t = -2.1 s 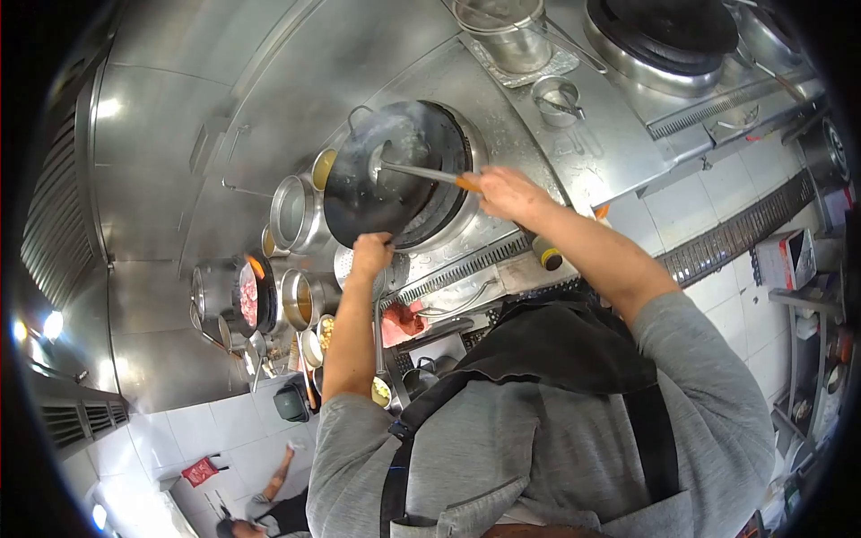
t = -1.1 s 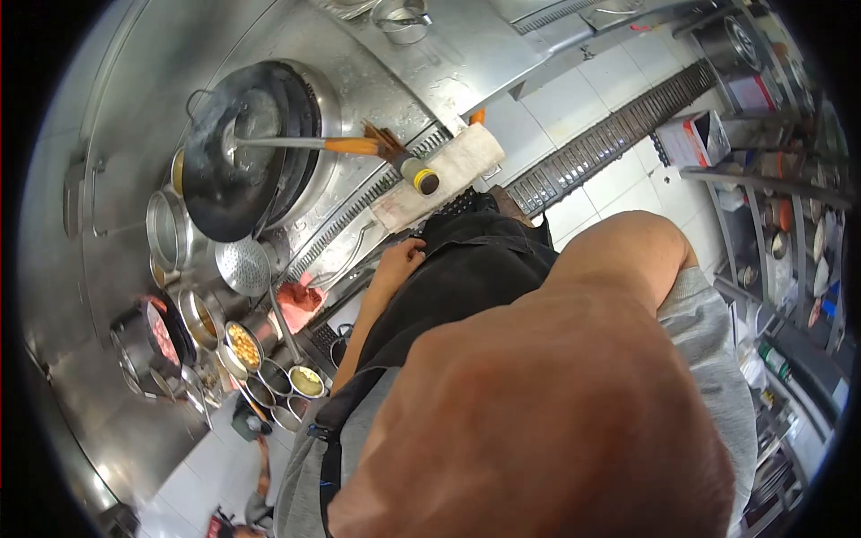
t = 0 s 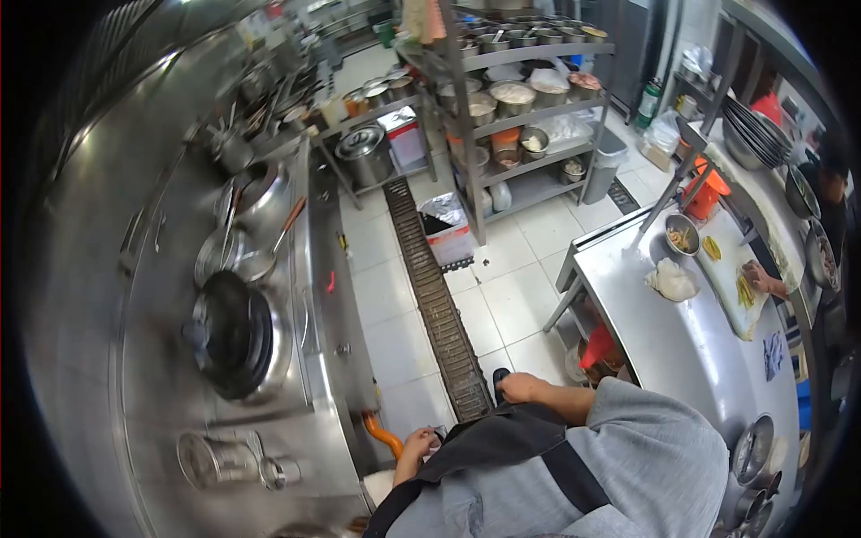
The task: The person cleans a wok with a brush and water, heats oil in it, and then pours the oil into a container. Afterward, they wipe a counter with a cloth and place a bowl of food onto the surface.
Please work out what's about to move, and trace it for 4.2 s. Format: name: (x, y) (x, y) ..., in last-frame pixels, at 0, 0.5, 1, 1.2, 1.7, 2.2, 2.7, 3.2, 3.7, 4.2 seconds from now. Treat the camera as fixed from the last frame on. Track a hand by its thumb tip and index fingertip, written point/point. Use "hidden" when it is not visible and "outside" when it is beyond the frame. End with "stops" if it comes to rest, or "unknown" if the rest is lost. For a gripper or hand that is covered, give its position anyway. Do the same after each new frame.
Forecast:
left hand: (436, 437)/(435, 430) (424, 357)/(425, 357) (505, 155)/(507, 144) (630, 93)/(637, 76) (703, 120)/(713, 121) (719, 127)/(727, 126) (756, 158)/(764, 146) (783, 153)/(790, 142) (764, 147)/(769, 136) (598, 107)/(578, 97)
right hand: (508, 394)/(503, 390) (578, 265)/(576, 259) (575, 221)/(579, 214) (586, 226)/(591, 222) (605, 292)/(608, 294) (669, 180)/(686, 187) (678, 183)/(682, 188) (679, 180)/(683, 186) (680, 182)/(683, 185) (679, 174)/(680, 177)

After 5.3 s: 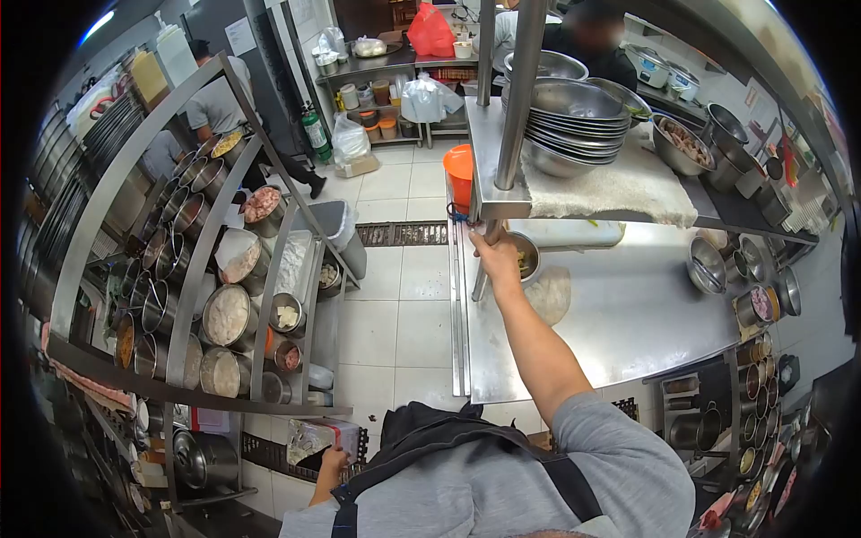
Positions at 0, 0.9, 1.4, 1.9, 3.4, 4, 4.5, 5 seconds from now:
left hand: (349, 459)/(346, 447) (334, 488)/(334, 487) (322, 459)/(320, 456) (155, 438)/(148, 429) (44, 332)/(52, 320) stops
right hand: (473, 235)/(485, 237) (468, 349)/(485, 335) (459, 406)/(458, 386) (459, 404)/(458, 385) (462, 406)/(461, 388) stops

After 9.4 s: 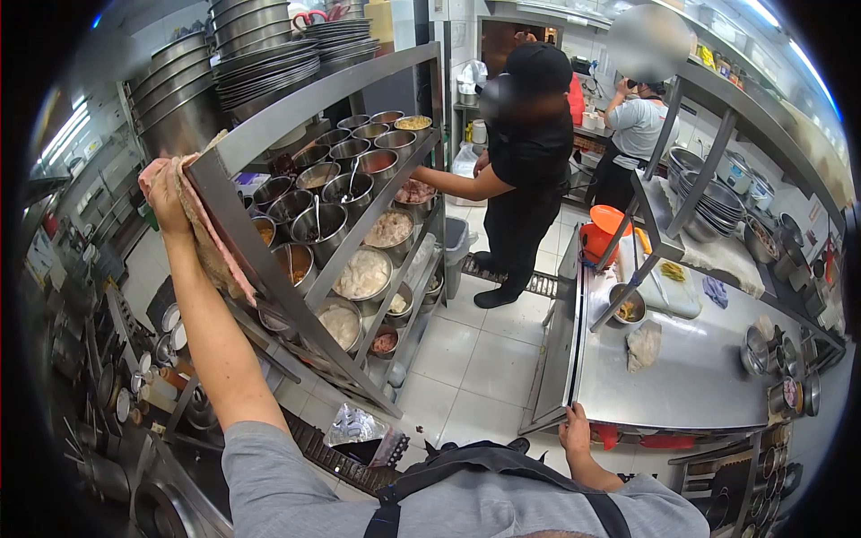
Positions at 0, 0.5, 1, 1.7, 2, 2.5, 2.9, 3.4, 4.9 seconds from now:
left hand: (168, 168)/(181, 158) (167, 167)/(181, 159) (169, 164)/(183, 157) (171, 165)/(183, 154) (169, 164)/(184, 155) (170, 163)/(185, 155) (171, 164)/(187, 155) (169, 165)/(183, 154) (154, 166)/(146, 154)
right hand: (563, 426)/(568, 408) (563, 426)/(568, 408) (563, 425)/(568, 408) (564, 425)/(569, 407) (564, 425)/(569, 407) (565, 425)/(568, 407) (565, 425)/(569, 408) (564, 425)/(569, 408) (587, 384)/(593, 379)

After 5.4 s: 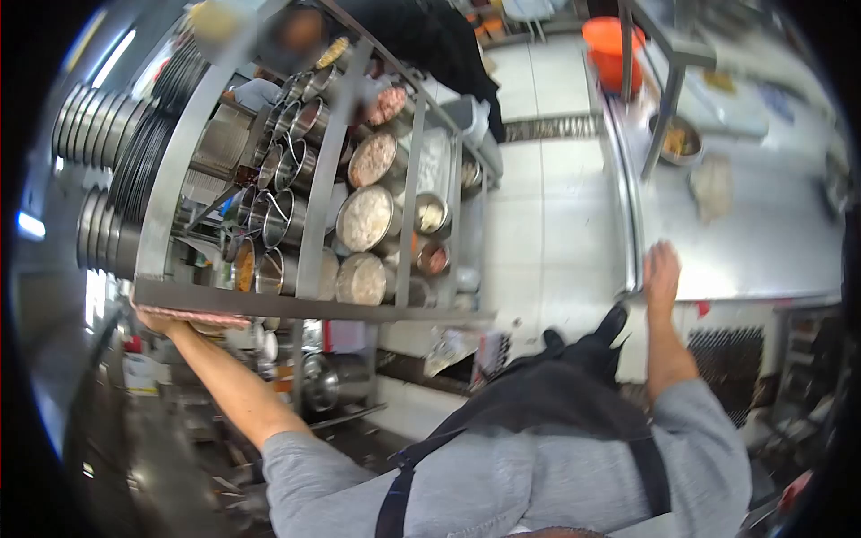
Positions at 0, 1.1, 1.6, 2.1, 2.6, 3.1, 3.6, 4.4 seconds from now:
left hand: (150, 287)/(140, 284) (150, 285)/(150, 272) stops
right hand: (649, 257)/(657, 248) (632, 292)/(641, 274) (630, 300)/(638, 282) (629, 310)/(635, 292) (630, 314)/(635, 293) unknown

